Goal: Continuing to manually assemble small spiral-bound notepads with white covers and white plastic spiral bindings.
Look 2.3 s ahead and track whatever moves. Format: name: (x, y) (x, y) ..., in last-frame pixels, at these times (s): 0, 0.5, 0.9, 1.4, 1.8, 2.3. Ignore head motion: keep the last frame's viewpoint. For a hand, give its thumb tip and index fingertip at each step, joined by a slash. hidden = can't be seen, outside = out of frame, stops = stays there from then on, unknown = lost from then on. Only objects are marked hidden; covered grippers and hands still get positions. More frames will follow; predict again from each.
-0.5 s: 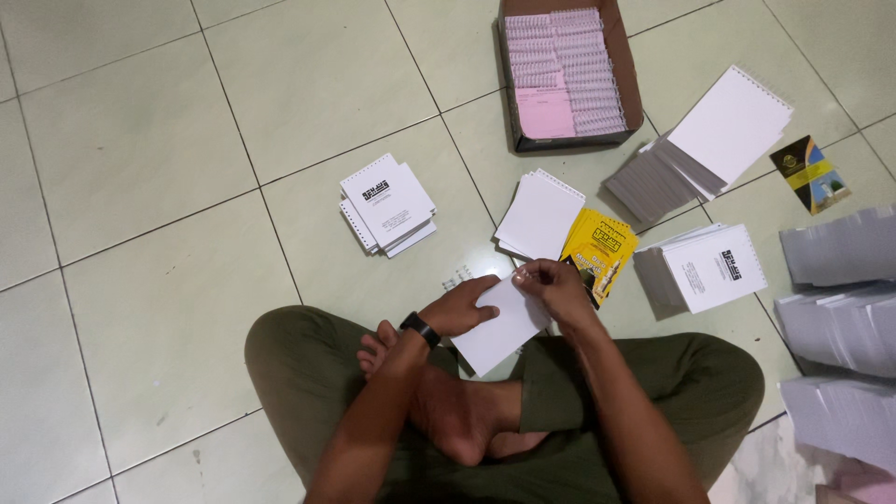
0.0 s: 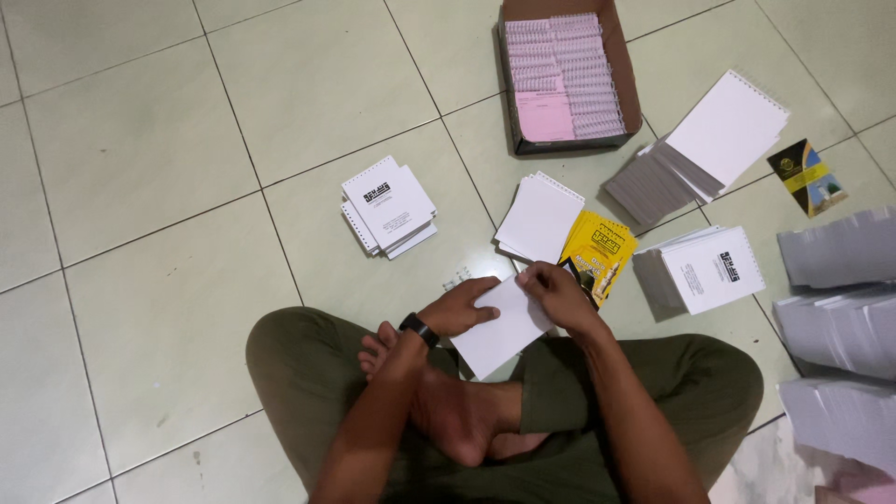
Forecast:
right hand: (518, 278)/(519, 286) (519, 277)/(527, 287) (522, 281)/(531, 287) (527, 285)/(533, 288) (526, 283)/(534, 287) (532, 281)/(540, 289)

